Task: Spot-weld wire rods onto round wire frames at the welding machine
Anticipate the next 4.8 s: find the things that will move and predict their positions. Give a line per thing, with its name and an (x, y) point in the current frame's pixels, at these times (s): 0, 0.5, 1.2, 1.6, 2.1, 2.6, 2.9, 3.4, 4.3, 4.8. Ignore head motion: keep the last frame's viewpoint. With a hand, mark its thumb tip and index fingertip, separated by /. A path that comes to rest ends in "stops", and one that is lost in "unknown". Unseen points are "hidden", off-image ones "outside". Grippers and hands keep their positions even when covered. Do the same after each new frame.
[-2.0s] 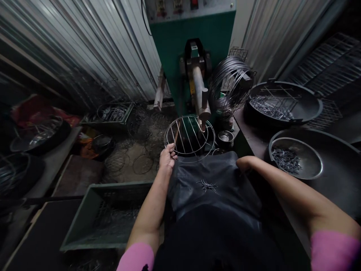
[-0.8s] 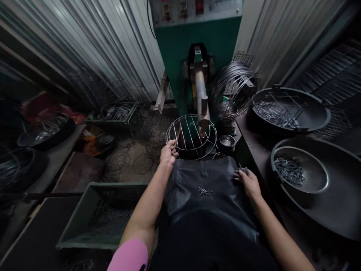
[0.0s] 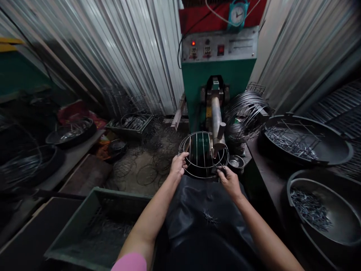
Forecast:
right hand: (217, 170)/(217, 171) (222, 165)/(221, 166) (218, 166)/(217, 165) (217, 168)/(216, 168) (216, 167)/(216, 167) (217, 164)/(216, 164) (216, 163)/(215, 162) (236, 173)/(235, 170) (240, 198)/(241, 196) (241, 189)/(239, 187)

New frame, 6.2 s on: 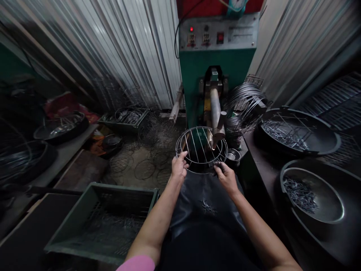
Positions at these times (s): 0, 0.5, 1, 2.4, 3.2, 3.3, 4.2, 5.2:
left hand: (187, 151)/(181, 156) (191, 144)/(186, 148) (191, 142)/(185, 146) (186, 149)/(180, 152) (190, 150)/(183, 153) (190, 150)/(183, 153) (190, 148)/(183, 150) (193, 143)/(185, 147)
right hand: (215, 165)/(213, 166) (217, 158)/(215, 159) (216, 154)/(214, 155) (230, 172)/(229, 172) (228, 165)/(226, 164) (221, 162)/(219, 161) (214, 159)/(213, 159) (215, 155)/(214, 156)

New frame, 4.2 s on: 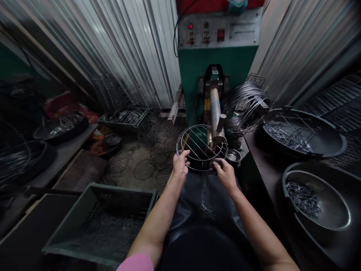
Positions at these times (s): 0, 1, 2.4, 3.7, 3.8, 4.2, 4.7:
right hand: (213, 162)/(212, 162) (215, 158)/(213, 158) (232, 184)/(235, 184) (215, 162)/(214, 162) (215, 161)/(214, 161) (215, 158)/(213, 158) (227, 161)/(225, 158)

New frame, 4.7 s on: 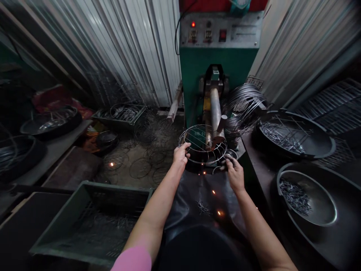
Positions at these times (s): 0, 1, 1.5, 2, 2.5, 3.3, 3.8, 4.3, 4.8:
left hand: (190, 144)/(183, 147) (183, 146)/(177, 148) (188, 147)/(180, 147) (190, 144)/(181, 145) (189, 144)/(181, 145) (190, 143)/(184, 146) (185, 137)/(182, 143) (187, 145)/(180, 147) (189, 147)/(181, 145)
right hand: (226, 160)/(223, 157) (228, 179)/(229, 180) (211, 163)/(209, 163) (212, 159)/(211, 159) (212, 157)/(211, 157) (232, 184)/(228, 179) (231, 193)/(227, 185) (224, 175)/(227, 176) (214, 162)/(212, 162)

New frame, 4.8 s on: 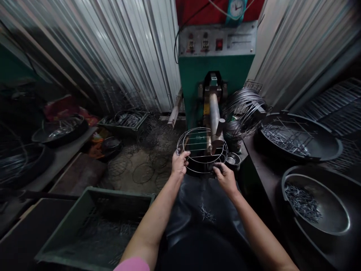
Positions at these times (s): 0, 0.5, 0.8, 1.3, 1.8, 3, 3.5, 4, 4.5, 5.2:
right hand: (214, 167)/(212, 167) (213, 166)/(211, 166) (213, 164)/(212, 164) (214, 161)/(212, 162) (233, 184)/(230, 182) (213, 164)/(210, 163) (212, 160)/(209, 160) (219, 172)/(218, 166) (213, 217)/(211, 212) (214, 219)/(212, 219)

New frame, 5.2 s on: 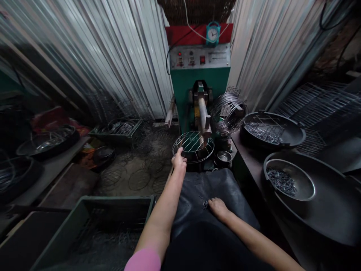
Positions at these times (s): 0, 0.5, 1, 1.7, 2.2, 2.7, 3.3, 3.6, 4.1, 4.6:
handful of short wire rods: hidden (218, 205) (212, 202) (214, 201) (214, 203) (228, 187) (228, 188) (227, 188) (213, 160) (205, 154)
left hand: (183, 147)/(178, 155) (178, 163)/(180, 168) (210, 197)/(211, 196) (208, 199)/(207, 195) (204, 184)/(206, 184) (192, 175)/(195, 177) (180, 148)/(178, 150) (181, 146)/(177, 151) (180, 145)/(176, 150) (182, 144)/(176, 147)
right hand: (211, 206)/(210, 206) (219, 204)/(217, 204) (213, 201)/(213, 204) (215, 201)/(215, 204) (214, 203)/(215, 205) (226, 187)/(223, 187) (228, 186)/(228, 188) (227, 187)/(227, 190) (214, 159)/(213, 160) (204, 153)/(204, 156)

